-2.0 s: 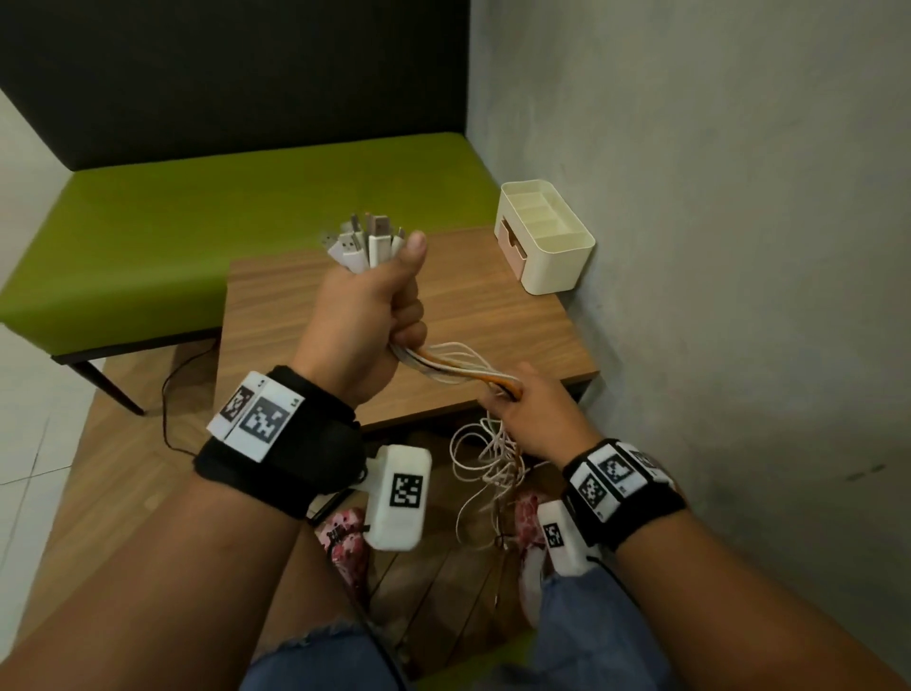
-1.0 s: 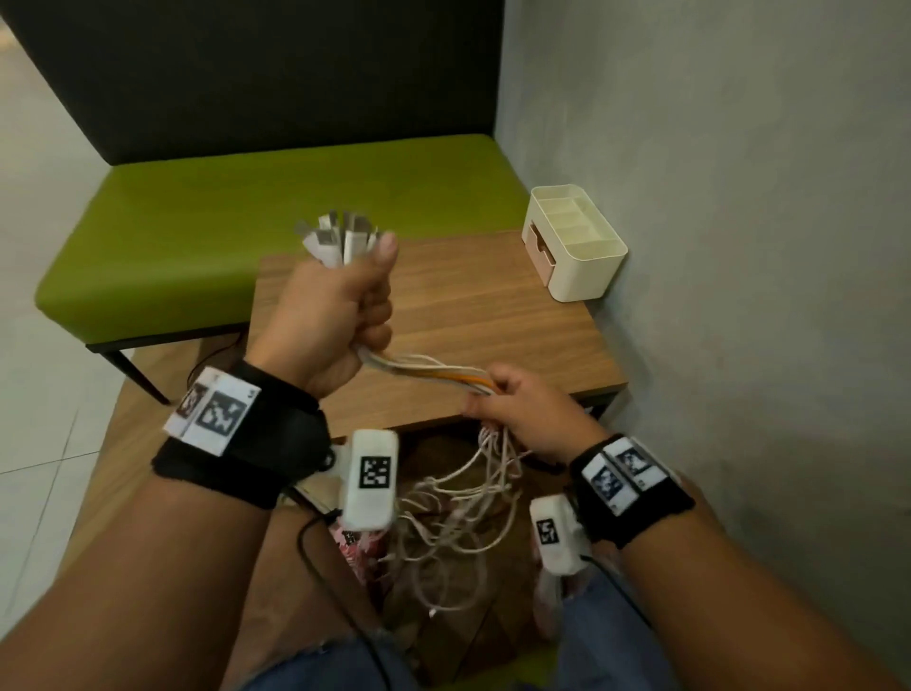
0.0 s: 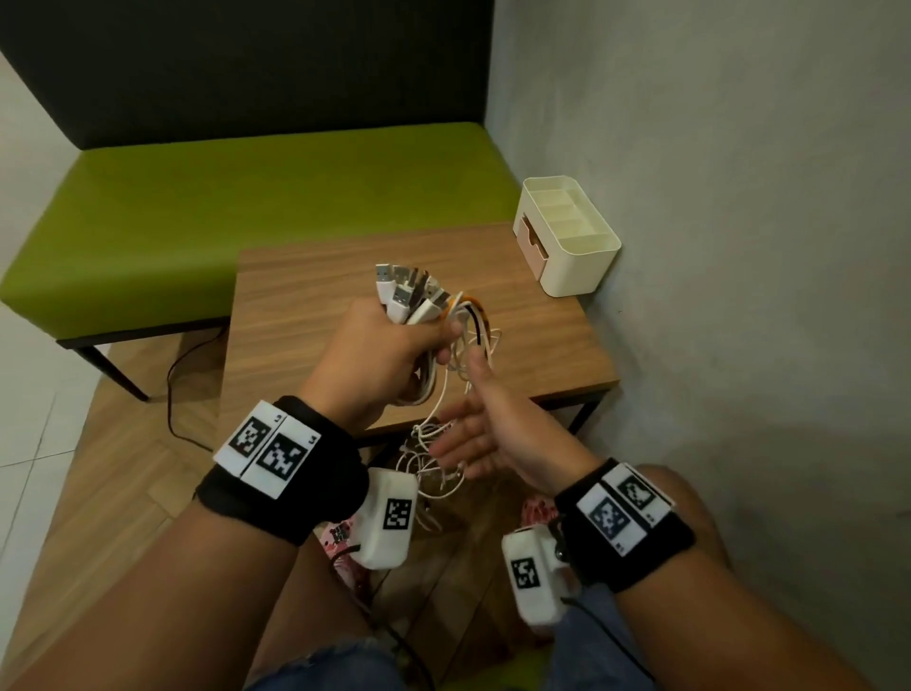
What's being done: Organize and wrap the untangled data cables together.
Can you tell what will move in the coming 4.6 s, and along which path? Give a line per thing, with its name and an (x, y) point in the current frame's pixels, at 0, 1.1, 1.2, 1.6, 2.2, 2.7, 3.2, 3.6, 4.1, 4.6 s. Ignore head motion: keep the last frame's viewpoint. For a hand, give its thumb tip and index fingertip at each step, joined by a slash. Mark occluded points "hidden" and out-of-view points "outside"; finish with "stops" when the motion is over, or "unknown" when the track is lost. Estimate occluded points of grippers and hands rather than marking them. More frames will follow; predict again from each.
bundle of white, orange and black data cables: (444, 328) (396, 293) (399, 314) (393, 324) (386, 320) (371, 286) (379, 274) (402, 294) (402, 283) (425, 274)
left hand: (457, 326)/(448, 337) (415, 348)/(409, 347) (410, 375)/(402, 377) (381, 390)/(370, 399) (376, 370)/(366, 377) (375, 343)/(364, 346) (403, 316)/(394, 317) (427, 328)/(419, 330) (412, 311)/(410, 318) (445, 328)/(441, 322)
right hand: (470, 348)/(434, 421) (395, 281)/(412, 312) (427, 314)/(441, 359) (454, 355)/(517, 335) (472, 347)/(469, 347) (442, 248)/(421, 234) (441, 294)/(408, 233) (422, 315)/(414, 308) (452, 300)/(437, 269) (425, 282)/(412, 294)

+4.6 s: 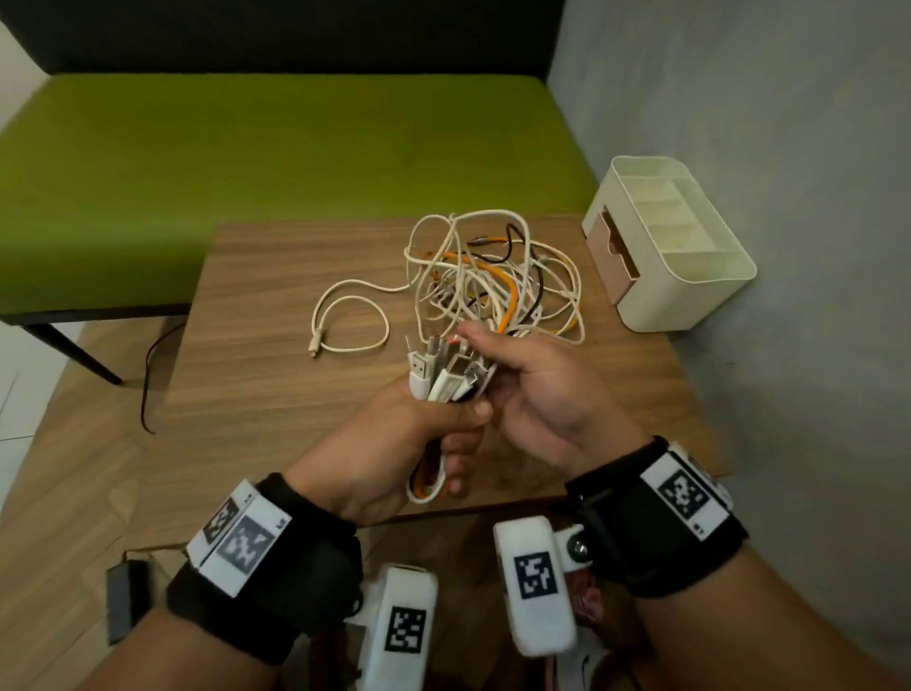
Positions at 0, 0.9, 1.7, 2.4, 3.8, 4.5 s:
bundle of white, orange and black data cables: (467, 313) (465, 316) (433, 306) (443, 322) (429, 372) (406, 336)
left hand: (494, 415)/(486, 401) (464, 408)/(428, 412) (399, 309)/(423, 319) (453, 342)/(474, 325) (369, 276)/(396, 302) (360, 286)/(354, 298)
right hand: (465, 326)/(440, 343) (477, 397)/(436, 334) (454, 329)/(446, 353) (443, 348)/(443, 381) (466, 352)/(492, 352) (418, 345)/(430, 397)

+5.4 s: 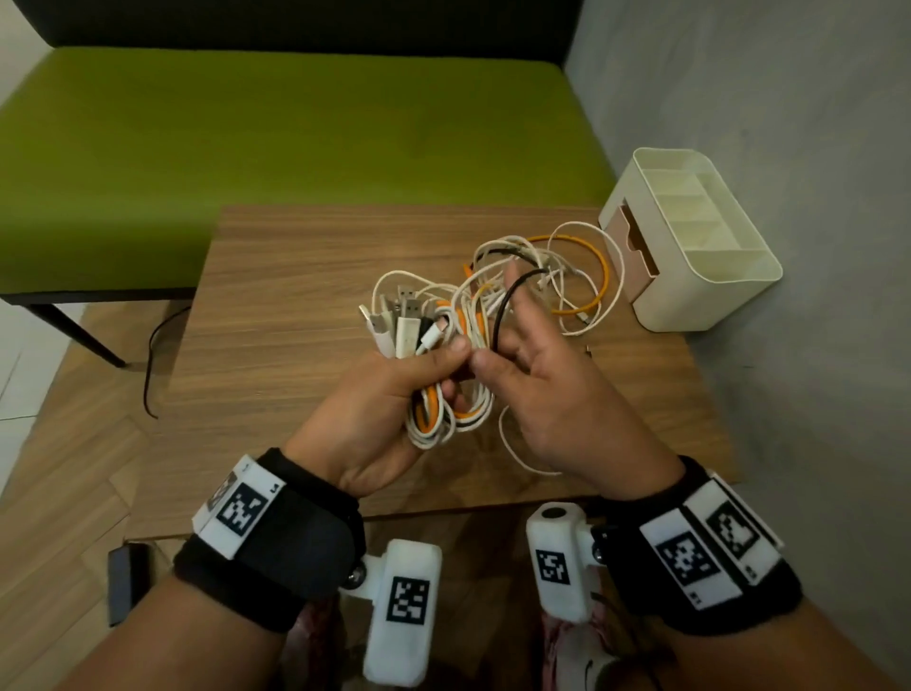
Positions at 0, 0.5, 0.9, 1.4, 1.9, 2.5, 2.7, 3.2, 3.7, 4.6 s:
bundle of white, orange and black data cables: (463, 331) (460, 340) (453, 352) (448, 350) (458, 364) (424, 341) (443, 366) (442, 348) (438, 348) (433, 347)
left hand: (467, 344)/(485, 327) (476, 357)/(483, 344) (488, 383)/(492, 359) (483, 361)/(489, 347) (481, 416)/(483, 395) (435, 375)/(430, 357) (461, 409)/(459, 403) (461, 382)/(455, 368) (465, 385)/(449, 372) (469, 388)/(472, 361)
right hand: (468, 346)/(511, 255) (465, 365)/(461, 347) (473, 374)/(489, 368) (469, 373)/(468, 365) (479, 369)/(466, 335) (493, 411)/(521, 237) (463, 395)/(447, 272) (478, 370)/(478, 363) (469, 388)/(465, 361) (474, 340)/(453, 348)

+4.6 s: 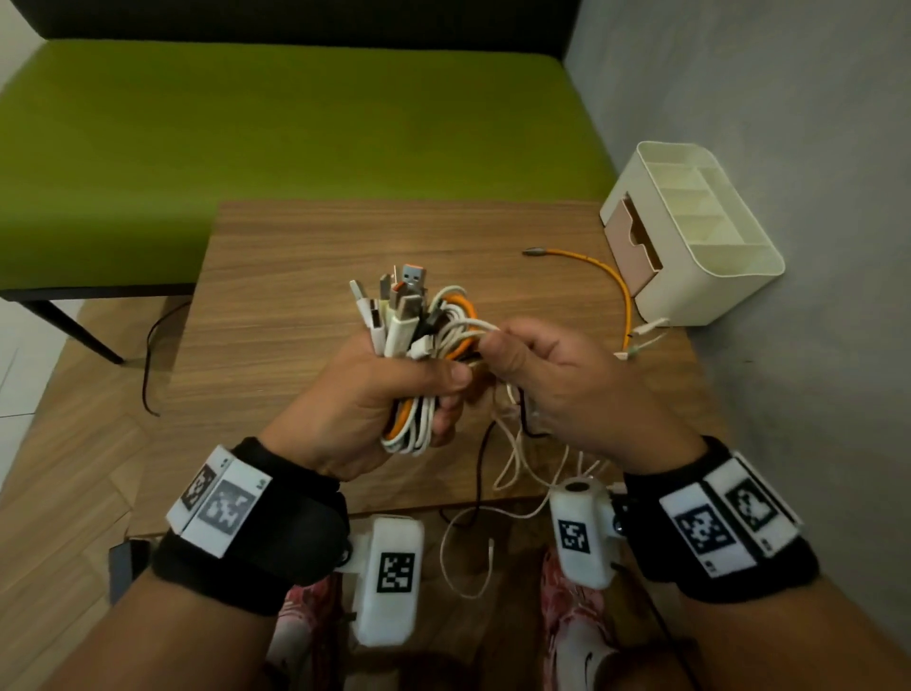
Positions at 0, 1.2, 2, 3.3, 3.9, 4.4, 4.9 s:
bundle of white, orange and black data cables: (438, 342) (456, 339) (446, 345) (410, 356) (415, 358) (394, 349) (404, 352)
left hand: (475, 383)/(478, 356) (486, 359)/(490, 312) (479, 366)/(485, 323) (428, 316)/(418, 308) (434, 314)/(424, 311) (394, 303)/(383, 298) (414, 308)/(399, 300)
right hand: (480, 335)/(459, 343) (500, 308)/(499, 271) (464, 321)/(457, 294) (503, 356)/(508, 346) (459, 382)/(485, 384) (507, 418)/(515, 392) (480, 385)/(527, 407)

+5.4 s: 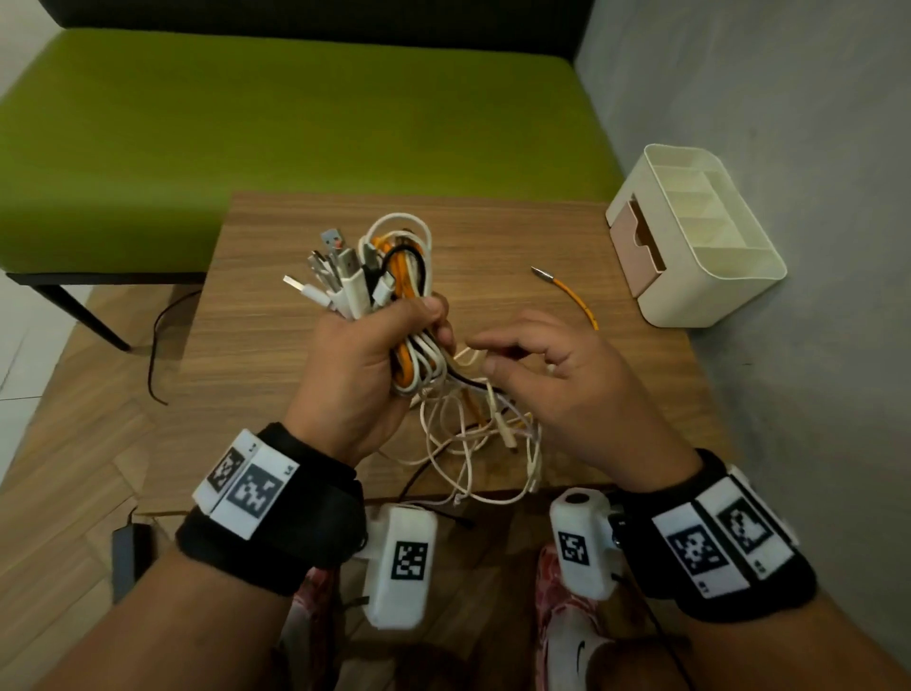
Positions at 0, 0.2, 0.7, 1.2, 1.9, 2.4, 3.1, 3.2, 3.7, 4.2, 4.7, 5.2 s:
bundle of white, orange and black data cables: (420, 349) (423, 353) (405, 342) (443, 353) (400, 345) (386, 341) (413, 355) (416, 359) (378, 348) (412, 355) (430, 348) (452, 338)
left hand: (437, 309)/(427, 294) (443, 314)/(433, 300) (424, 306)/(409, 296) (476, 335)/(475, 302) (424, 301)/(402, 307) (423, 296)/(400, 306) (447, 315)/(433, 309) (449, 321)/(426, 303) (399, 299)/(377, 303) (426, 313)/(419, 309) (454, 310)/(444, 317) (476, 355)/(488, 335)
right hand: (488, 359)/(463, 345) (491, 374)/(460, 353) (508, 367)/(563, 413) (472, 408)/(470, 264) (454, 423)/(460, 352) (439, 423)/(448, 419) (418, 415)/(417, 393) (439, 420)/(438, 414) (463, 405)/(478, 400) (493, 353)/(501, 323) (483, 346)/(493, 314) (454, 334)/(521, 262)

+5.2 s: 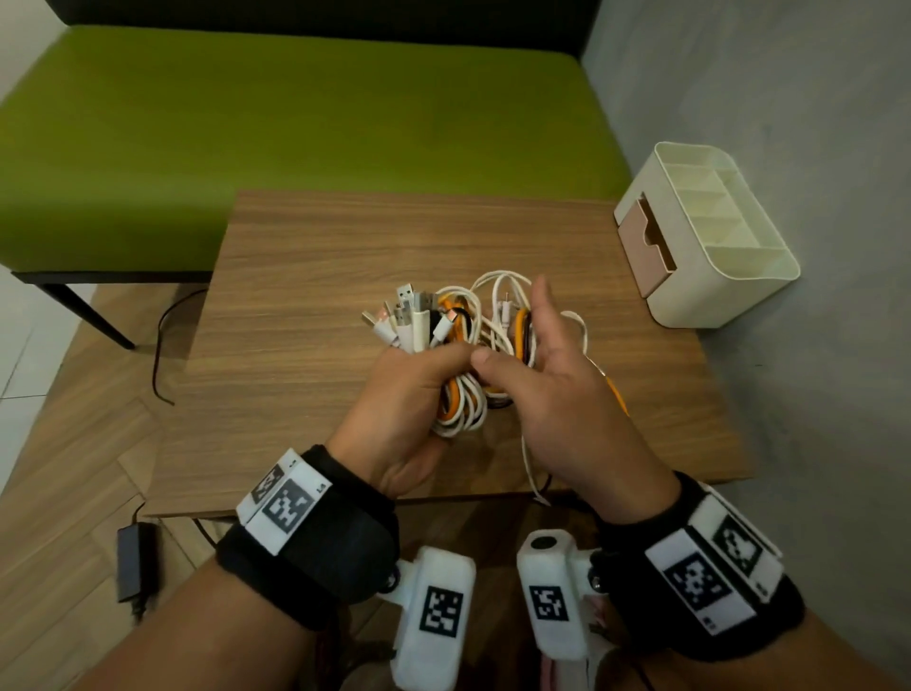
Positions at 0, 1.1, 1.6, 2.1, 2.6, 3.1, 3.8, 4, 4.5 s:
bundle of white, orange and black data cables: (463, 339) (458, 345) (452, 351) (452, 351) (437, 345) (439, 342) (443, 348) (428, 338) (454, 356)
left hand: (488, 356)/(499, 336) (488, 364)/(493, 334) (484, 379)/(493, 336) (497, 366)/(495, 355) (472, 379)/(455, 356) (447, 362)/(424, 352) (450, 369)/(433, 355) (440, 359)/(420, 343) (470, 387)/(467, 372)
right hand: (467, 336)/(534, 262) (509, 351)/(514, 323) (483, 394)/(476, 339) (515, 369)/(499, 319) (527, 372)/(535, 368) (573, 316)/(580, 352) (522, 369)/(486, 348) (548, 357)/(542, 367) (502, 370)/(510, 241)

